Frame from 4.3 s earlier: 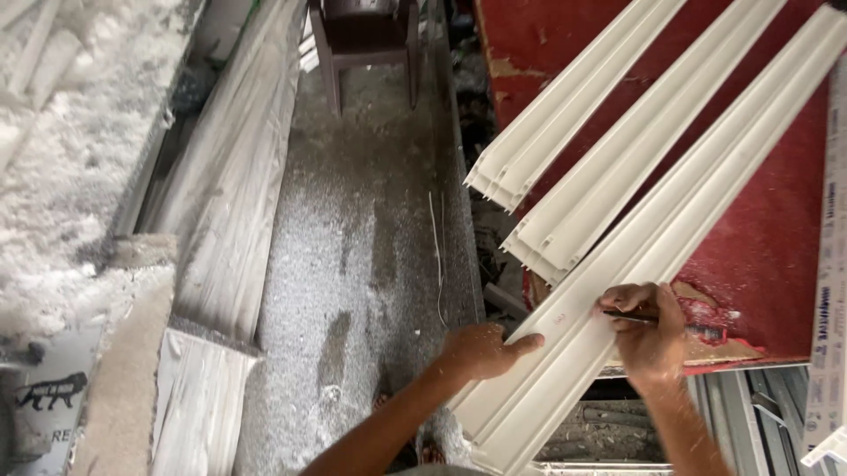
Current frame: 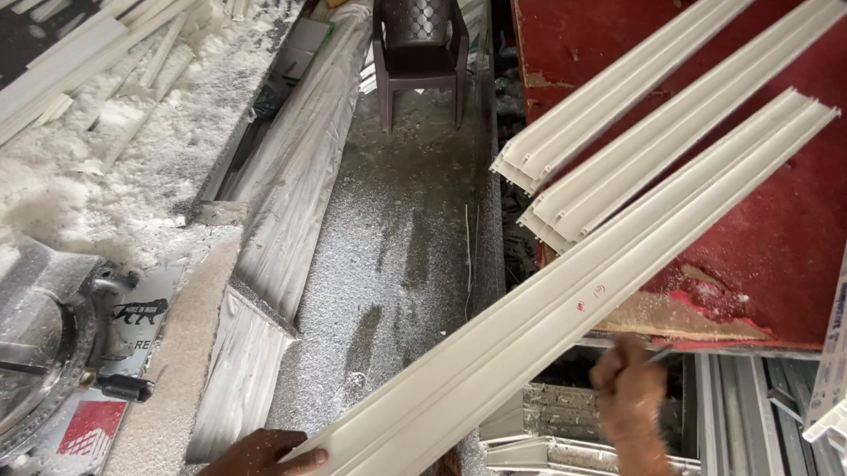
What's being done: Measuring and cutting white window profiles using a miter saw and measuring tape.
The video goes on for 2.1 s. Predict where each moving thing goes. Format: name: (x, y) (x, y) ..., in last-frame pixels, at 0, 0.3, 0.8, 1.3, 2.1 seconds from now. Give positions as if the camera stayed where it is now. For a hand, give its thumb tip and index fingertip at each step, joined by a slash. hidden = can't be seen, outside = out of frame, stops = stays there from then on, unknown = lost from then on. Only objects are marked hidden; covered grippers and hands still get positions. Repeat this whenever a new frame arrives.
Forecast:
black marker pen with red end: (646, 361) (570, 355) (492, 388) (485, 365) (444, 414)
red marker cap: hidden hidden (355, 380) (416, 367) (393, 421)
right hand: (620, 340)/(620, 358) (587, 330)/(568, 339) (513, 365)/(480, 373) (499, 357)/(476, 354) (433, 416)/(426, 409)

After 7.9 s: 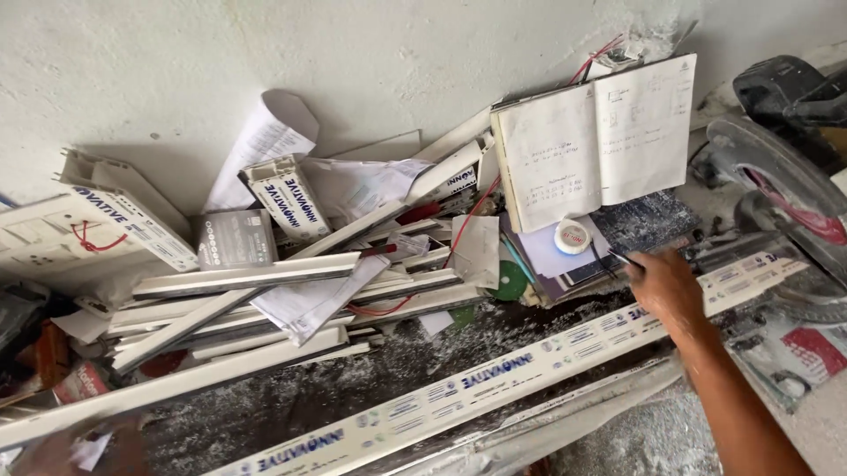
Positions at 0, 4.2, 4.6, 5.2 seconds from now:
black marker pen with red end: (626, 260) hidden hidden (630, 213)
blue and white tape measure: (572, 237) hidden hidden (761, 327)
left hand: (164, 455)/(138, 444) outside outside (253, 442)/(255, 443)

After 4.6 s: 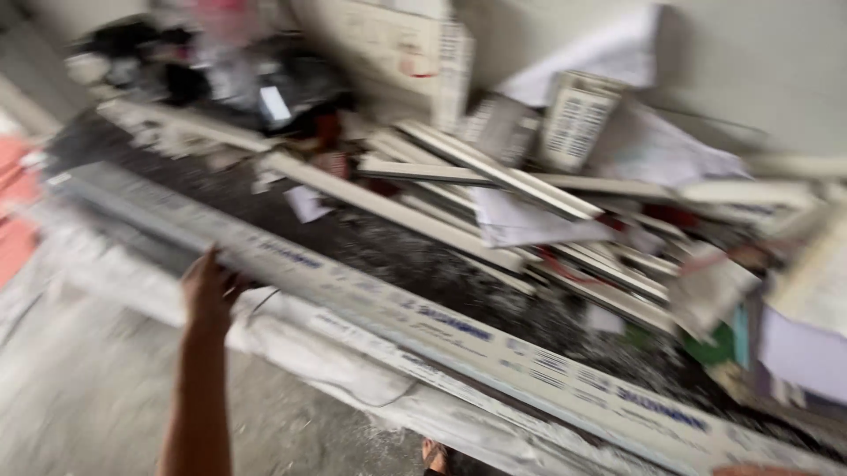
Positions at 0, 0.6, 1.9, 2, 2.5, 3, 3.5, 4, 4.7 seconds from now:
left hand: (215, 249)/(225, 254) (403, 304)/(398, 304) outside outside outside outside outside outside outside

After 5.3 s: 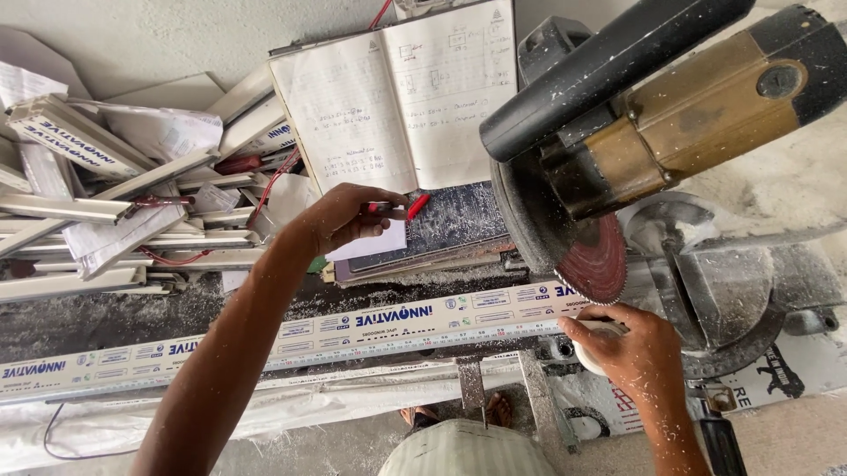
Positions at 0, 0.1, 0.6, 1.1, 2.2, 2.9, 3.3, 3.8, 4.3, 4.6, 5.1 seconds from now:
black marker pen with red end: (384, 209) (390, 208) (455, 271) (473, 274) (479, 286) (481, 286) (481, 287) (480, 289) (424, 290) (326, 353) (269, 388)
blue and white tape measure: (597, 344) (597, 343) (595, 345) (593, 343) (593, 342) (594, 343) (594, 343) (593, 342) (591, 404) (538, 465) (482, 454)
left hand: (385, 195)/(403, 202) (386, 200)/(405, 205) (458, 286)/(466, 290) (483, 292)/(486, 293) (489, 309)/(493, 299) (490, 309)/(494, 300) (490, 310)/(494, 300) (490, 311)/(493, 302) (441, 308)/(449, 298) (345, 359)/(355, 345) (290, 392)/(300, 378)
right hand: (562, 327)/(579, 319) (561, 326)/(578, 318) (560, 328)/(578, 322) (559, 326)/(577, 319) (558, 326)/(575, 317) (558, 325)/(575, 316) (559, 324)/(576, 316) (559, 323)/(575, 316) (552, 378)/(557, 378) (505, 451)/(508, 459) (465, 460)/(479, 449)

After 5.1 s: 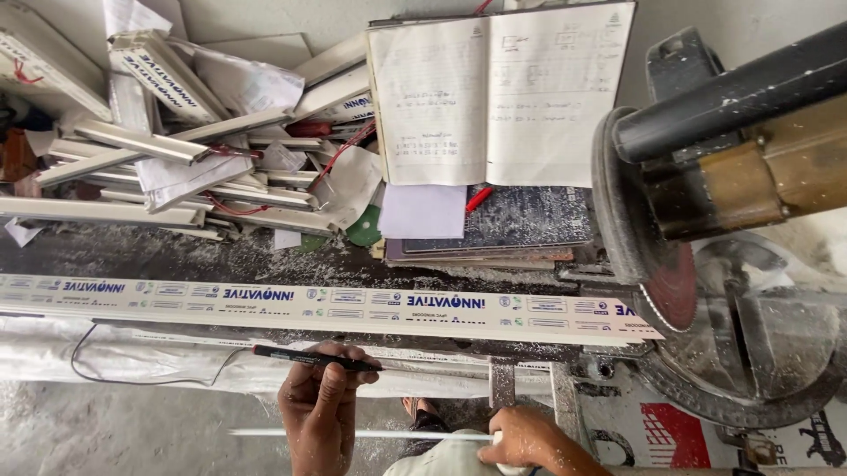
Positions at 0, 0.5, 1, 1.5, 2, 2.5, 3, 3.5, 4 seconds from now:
black marker pen with red end: (318, 358) (211, 430) (265, 370) (511, 375) (609, 357) (611, 345) (612, 345) (613, 347) (611, 363)
blue and white tape measure: (511, 454) (453, 434) (428, 206) (360, 197) stops
left hand: (337, 365)/(347, 352) (246, 427)/(253, 408) (296, 375)/(305, 360) (479, 365)/(487, 345) (510, 337)/(509, 302) (511, 334)/(511, 298) (514, 334)/(513, 299) (516, 333)/(514, 299) (504, 309)/(500, 280)
right hand: (485, 459)/(499, 451) (427, 455)/(426, 413) (425, 223)/(445, 197) (488, 369)/(477, 334) (564, 341)/(564, 332) (555, 341)/(569, 338) (557, 340)/(572, 335) (558, 341)/(573, 337) (557, 345)/(566, 345)

